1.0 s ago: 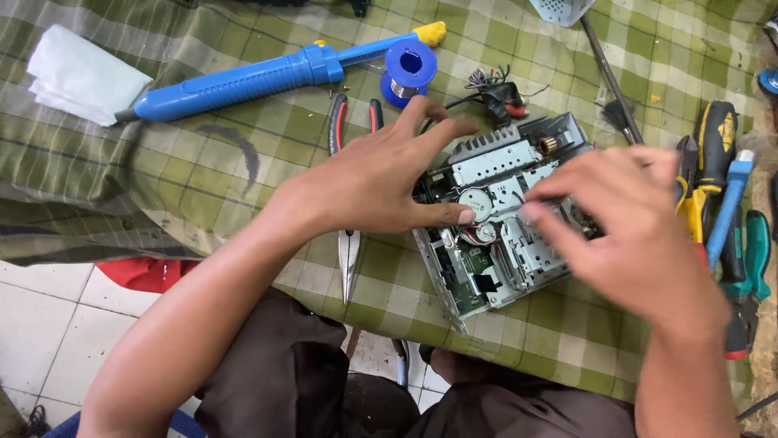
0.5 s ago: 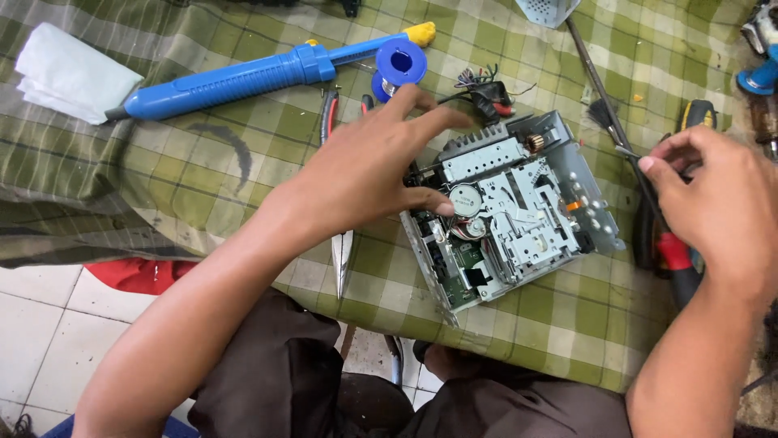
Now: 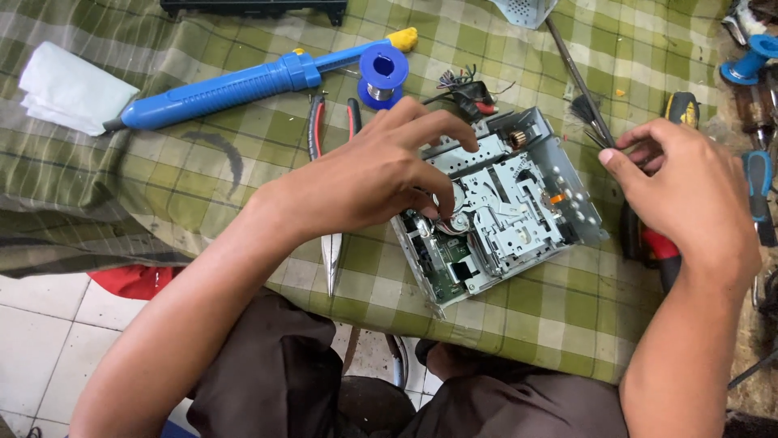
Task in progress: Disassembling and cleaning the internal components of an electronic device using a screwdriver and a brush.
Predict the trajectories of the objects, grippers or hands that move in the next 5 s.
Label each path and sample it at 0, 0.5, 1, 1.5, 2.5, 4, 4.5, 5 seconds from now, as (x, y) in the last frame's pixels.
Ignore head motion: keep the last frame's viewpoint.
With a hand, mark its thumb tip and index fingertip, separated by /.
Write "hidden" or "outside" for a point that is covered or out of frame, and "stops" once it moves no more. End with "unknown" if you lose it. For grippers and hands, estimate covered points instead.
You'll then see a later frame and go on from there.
thin metal tweezers: (607, 145) (609, 145) (609, 143) (610, 144) hidden (665, 204) stops
left hand: (447, 214)/(444, 214) (444, 213)/(444, 214) (442, 221)/(441, 214) (436, 209)/(448, 203) (459, 225)/(458, 215) (445, 218)/(438, 207) (442, 210)/(430, 204) (442, 211)/(429, 211)
right hand: (605, 154)/(622, 152) (602, 155)/(620, 152) (601, 156)/(617, 152) (600, 158)/(618, 152) (704, 119)/(715, 115) unknown

